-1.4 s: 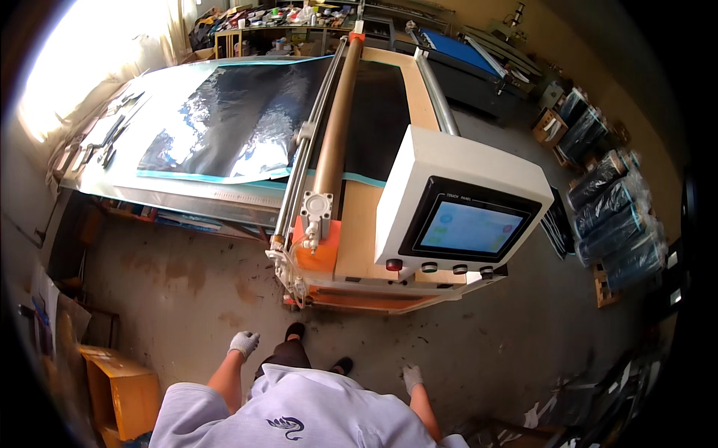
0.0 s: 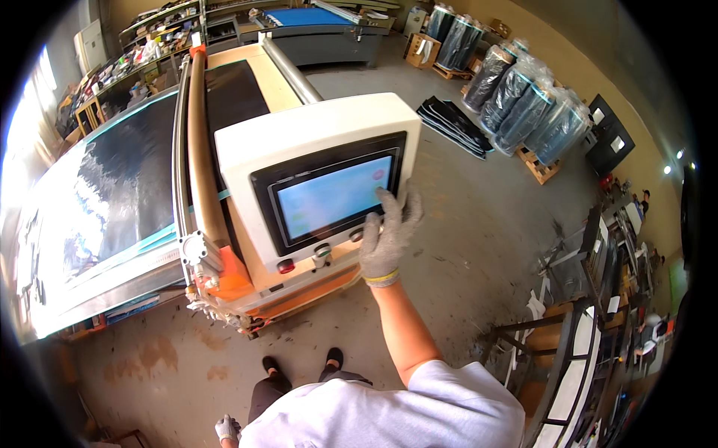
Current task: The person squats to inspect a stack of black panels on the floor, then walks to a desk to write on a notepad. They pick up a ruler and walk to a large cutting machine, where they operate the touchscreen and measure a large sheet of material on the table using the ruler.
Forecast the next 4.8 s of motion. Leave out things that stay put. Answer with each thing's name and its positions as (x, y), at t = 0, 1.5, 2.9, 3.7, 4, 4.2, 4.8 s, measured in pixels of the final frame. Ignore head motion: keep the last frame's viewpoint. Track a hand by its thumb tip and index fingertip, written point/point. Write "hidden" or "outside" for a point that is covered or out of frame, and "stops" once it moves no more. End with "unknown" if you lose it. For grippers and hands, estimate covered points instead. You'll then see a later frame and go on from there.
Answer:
black sheet stack with blue edges: (121, 190) (107, 211) (110, 211) (118, 205) (113, 216) (111, 222) (81, 230)
left hand: (226, 412)/(232, 417) (74, 319)/(75, 319) (67, 300)/(68, 303) (66, 303)/(68, 304) (65, 299)/(68, 300) stops
right hand: (374, 212)/(383, 190) (106, 281)/(102, 262) (166, 237)/(167, 248) (193, 236)/(205, 232) (206, 235)/(213, 234) (214, 229)/(223, 229) (78, 296)/(74, 283)

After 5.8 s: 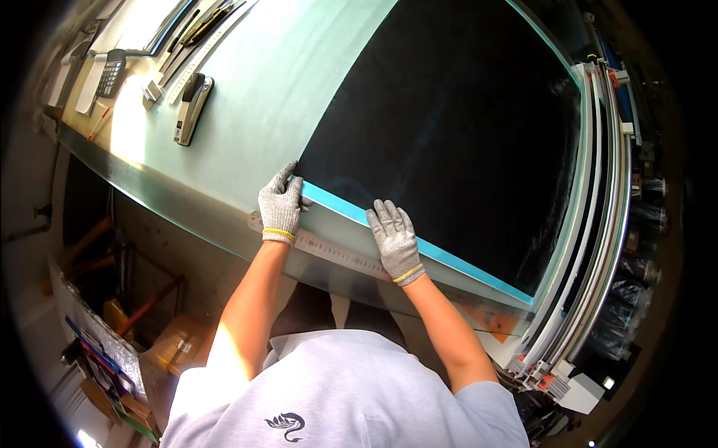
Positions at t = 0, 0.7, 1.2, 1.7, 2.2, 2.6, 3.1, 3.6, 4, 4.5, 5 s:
black sheet stack with blue edges: (460, 134) (465, 144) (468, 154) (485, 169) (508, 180) (542, 209) (553, 228) (553, 229) (554, 228) (546, 219) (537, 219)
black and silver stapler: (193, 109) (274, 213) (283, 203) (292, 194) (416, 269) (497, 243) stops
left hand: (301, 178)/(297, 165) (264, 216)/(262, 198) (323, 217)/(329, 170) (308, 199)/(302, 160) (453, 266)/(442, 241) (512, 257)/(528, 242) (515, 290)/(515, 284) (516, 294)/(520, 288) (514, 294)/(521, 289) (510, 292)/(519, 286) (511, 285)/(521, 276)
right hand: (380, 234)/(372, 210) (375, 231)/(369, 207) (367, 231)/(364, 206) (400, 242)/(402, 220) (511, 294)/(525, 281) (518, 295)/(533, 286) (522, 294)/(532, 289) (525, 294)/(524, 292) (528, 295)/(525, 293) (524, 293)/(517, 295) (522, 293)/(517, 294)

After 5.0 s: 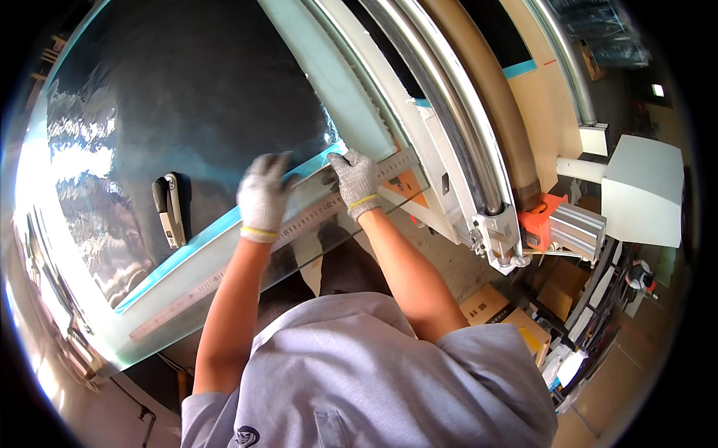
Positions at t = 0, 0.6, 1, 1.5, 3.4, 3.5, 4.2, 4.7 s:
black sheet stack with blue edges: (179, 123) (178, 123) (183, 112) (181, 107) (96, 163) (99, 158) (120, 129) (117, 174)
black and silver stapler: (171, 211) (273, 227) (283, 204) (278, 170) (104, 330) stops
left hand: (287, 176)/(281, 153) (270, 241)/(254, 212) (284, 218)/(282, 182) (297, 195)/(283, 155) (116, 275)/(117, 270) (115, 273)/(116, 267) (99, 241)/(98, 233) (152, 296)/(155, 296)
right hand: (329, 154)/(330, 161) (329, 146)/(329, 154) (326, 147)/(326, 157) (328, 151)/(328, 161) (254, 171)/(293, 147) (268, 165)/(312, 143) (265, 159)/(271, 157) (167, 281)/(173, 284)

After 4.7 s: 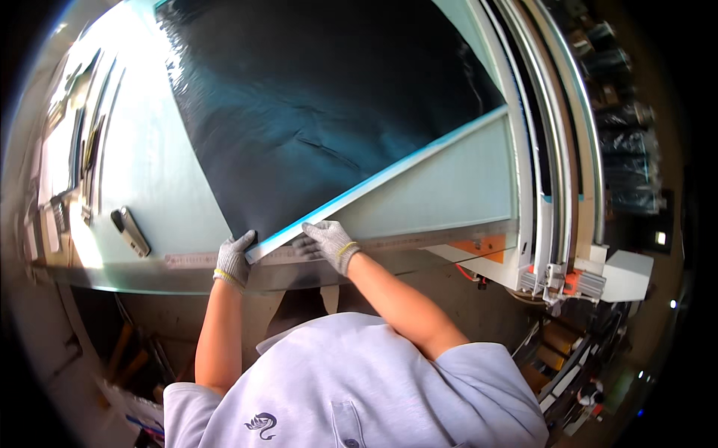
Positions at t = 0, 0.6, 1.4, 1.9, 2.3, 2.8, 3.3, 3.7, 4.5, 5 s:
black sheet stack with blue edges: (325, 95) (302, 106) (332, 89) (353, 82) (351, 81) (314, 88) (345, 90) (382, 82) (368, 84) (324, 83)
black and silver stapler: (131, 231) (131, 231) (131, 231) (131, 231) (131, 231) (122, 214) (266, 220) (457, 206) hidden hidden
left hand: (250, 230)/(249, 233) (227, 242)/(226, 240) (176, 224)/(177, 221) (151, 203)/(155, 203) (151, 205)/(146, 198) (146, 201)/(128, 197) (264, 212)/(255, 200) (433, 200)/(441, 174) (443, 201)/(446, 166) (391, 200)/(394, 167)
right hand: (302, 224)/(304, 231) (252, 236)/(262, 236) (412, 171)/(413, 182) (462, 176)/(473, 178) (468, 177)/(485, 174) (485, 184)/(485, 185) (467, 180)/(468, 182) (442, 182)/(442, 185) (453, 183)/(452, 184) (464, 182)/(465, 183)

